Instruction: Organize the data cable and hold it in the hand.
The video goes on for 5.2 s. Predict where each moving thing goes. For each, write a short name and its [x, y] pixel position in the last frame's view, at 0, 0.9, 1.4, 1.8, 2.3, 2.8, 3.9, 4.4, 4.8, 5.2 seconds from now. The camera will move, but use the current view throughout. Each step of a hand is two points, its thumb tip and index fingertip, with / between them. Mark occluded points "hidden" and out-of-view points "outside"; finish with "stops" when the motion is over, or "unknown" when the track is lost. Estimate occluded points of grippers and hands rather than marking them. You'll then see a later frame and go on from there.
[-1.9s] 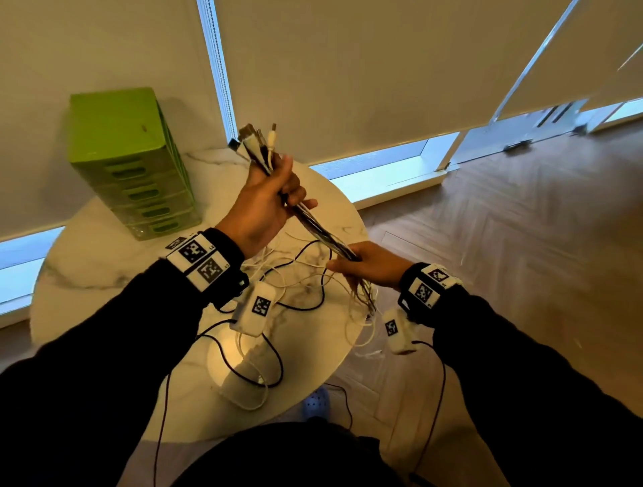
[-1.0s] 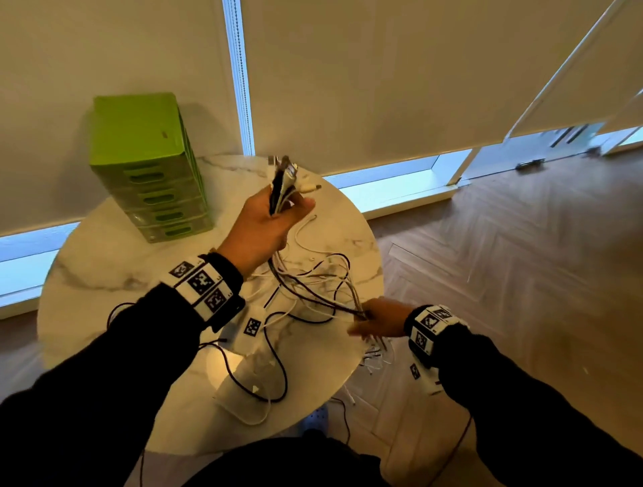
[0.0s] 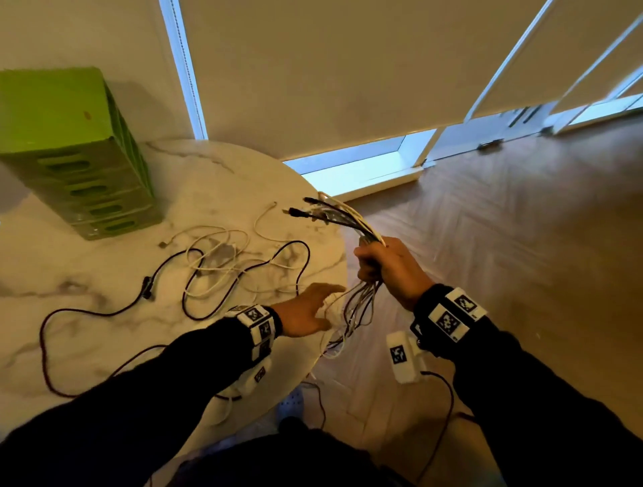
bundle of black and white cables: [372, 263] [414, 208] [317, 236] [267, 242] [195, 278] [182, 279] [203, 295] [200, 292] [195, 295] [190, 288]
left hand: [331, 323]/[342, 289] [265, 306]/[270, 299] [319, 210]/[327, 208] [274, 201]/[287, 228] [138, 201]/[145, 221] [135, 194]/[132, 222] [166, 232]/[170, 252] [182, 230]/[185, 238] [158, 240]/[167, 244] [159, 228]/[207, 246]
right hand: [355, 250]/[375, 259] [405, 176]/[415, 184] [311, 237]/[306, 250] [258, 267]/[255, 267] [297, 313]/[296, 300] [273, 311]/[272, 301] [236, 230]/[231, 219] [204, 249]/[206, 255] [237, 190]/[232, 198] [180, 255]/[166, 250]

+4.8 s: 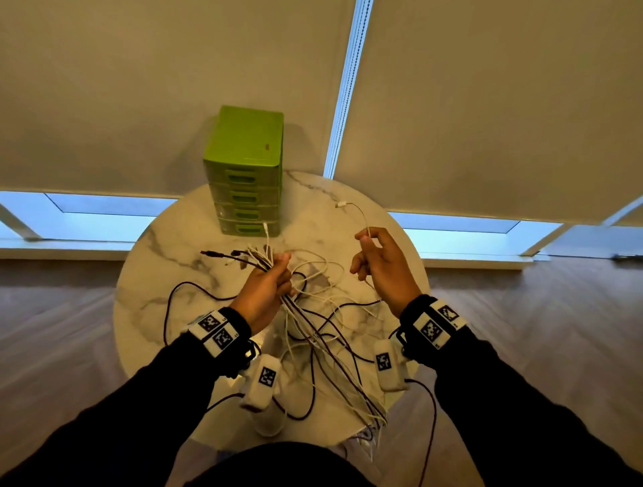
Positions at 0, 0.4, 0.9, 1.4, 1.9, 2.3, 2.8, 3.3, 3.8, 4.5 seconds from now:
bundle of black and white cables: [296, 311] [299, 305] [289, 301] [292, 286] [291, 291] [277, 296] [268, 307] [276, 304] [232, 285] [249, 289]
left hand: [285, 255]/[292, 261] [300, 249]/[323, 274] [283, 253]/[299, 263] [284, 241]/[293, 243] [279, 228]/[296, 242] [245, 227]/[259, 263] [219, 233]/[243, 263] [271, 238]/[282, 252] [169, 182]/[186, 210] [265, 232]/[266, 228]
right hand: [364, 236]/[357, 241] [302, 274]/[292, 266] [283, 299]/[296, 274] [289, 303]/[297, 309] [302, 314]/[312, 318] [282, 293]/[283, 295] [287, 272]/[290, 282] [270, 270]/[272, 276] [303, 327]/[318, 348] [278, 241]/[291, 265]

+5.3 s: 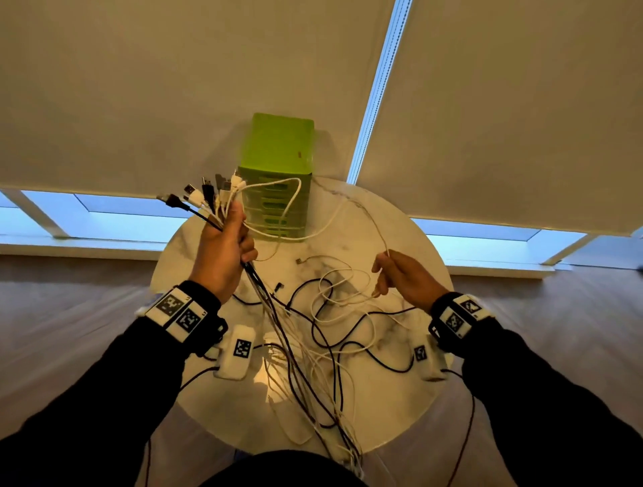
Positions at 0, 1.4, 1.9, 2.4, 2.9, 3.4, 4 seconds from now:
bundle of black and white cables: [261, 291] [530, 364] [543, 337] [542, 342] [545, 339] [552, 359] [618, 347]
left hand: [236, 204]/[241, 222] [593, 331]/[586, 339] [572, 284]/[568, 299] [586, 299]/[577, 318] [594, 313]/[579, 321] [638, 343]/[616, 332] [584, 368]/[588, 359]
right hand: [380, 255]/[376, 273] [538, 371]/[525, 368] [574, 475]/[575, 423] [553, 354]/[577, 317] [541, 323]/[528, 308] [533, 332]/[515, 325] outside

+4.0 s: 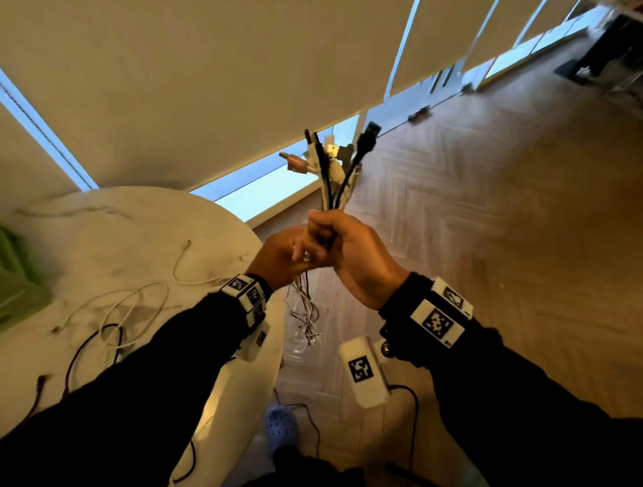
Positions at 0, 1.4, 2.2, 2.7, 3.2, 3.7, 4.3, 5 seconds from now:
bundle of black and white cables: [323, 236] [261, 260] [84, 328] [61, 352] [23, 408] [22, 413] [56, 363] [103, 349]
white data cable: [131, 313] [131, 313] [131, 313] [131, 313] [127, 327] [121, 335] [59, 361] [121, 365]
left hand: [332, 260]/[325, 253] [246, 196]/[230, 214] outside outside outside outside outside/[13, 291] [65, 264]/[86, 262]
right hand: [311, 213]/[322, 246] [307, 290]/[322, 296] [152, 402]/[172, 380] [156, 311]/[168, 306] [143, 320]/[152, 320] [124, 287]/[123, 284] [31, 337]/[20, 332] [84, 308]/[83, 316]

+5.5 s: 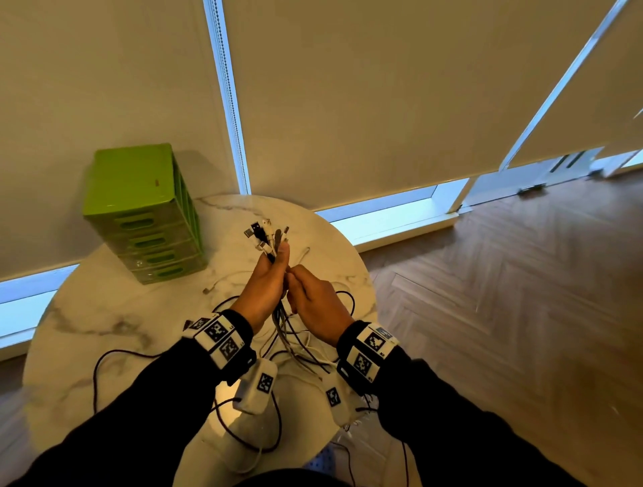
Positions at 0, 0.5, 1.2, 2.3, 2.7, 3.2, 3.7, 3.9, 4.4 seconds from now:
bundle of black and white cables: [280, 313] [271, 294] [261, 303] [259, 297] [266, 293] [357, 297] [391, 305] [380, 299] [399, 295]
white data cable: [291, 326] [296, 302] [267, 294] [276, 288] [314, 256] [422, 290] [409, 291] [427, 280] hidden
left hand: [282, 241]/[290, 251] [236, 222]/[248, 249] [249, 230]/[267, 251] [251, 221]/[262, 248] [267, 220]/[262, 229] [361, 225]/[365, 238] [395, 238]/[396, 249] [387, 233]/[390, 245] [411, 237]/[419, 257]
right hand: [288, 275]/[284, 287] [296, 305]/[327, 333] [257, 250]/[259, 264] [256, 245]/[256, 265] [328, 265]/[342, 281] [453, 348]/[451, 349] [404, 307]/[399, 310] [436, 287]/[427, 295] [431, 356]/[441, 303]

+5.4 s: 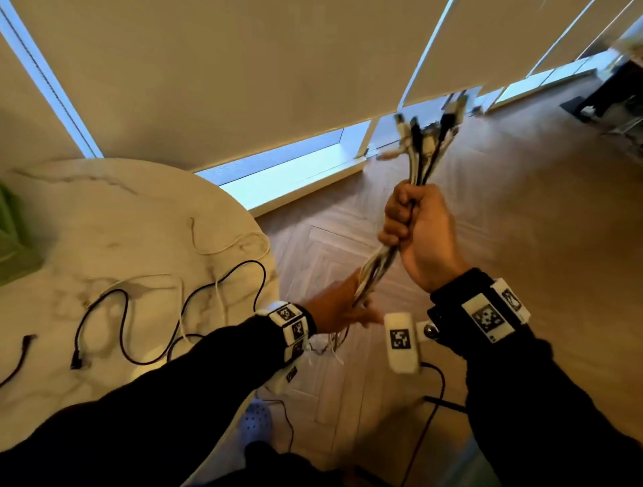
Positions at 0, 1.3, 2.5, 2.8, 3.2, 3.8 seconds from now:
bundle of black and white cables: [397, 236] [67, 256] [37, 365] [66, 352] [57, 348] [10, 353]
thin white data cable: [206, 253] [206, 253] [138, 283] [80, 229] [44, 328] [41, 347]
left hand: [386, 309]/[375, 278] outside outside outside outside/[2, 293] outside
right hand: [404, 195]/[410, 205] [171, 294]/[192, 293] [153, 279]/[155, 267] [82, 223]/[80, 231] [20, 301]/[19, 308] [42, 341]/[90, 355]

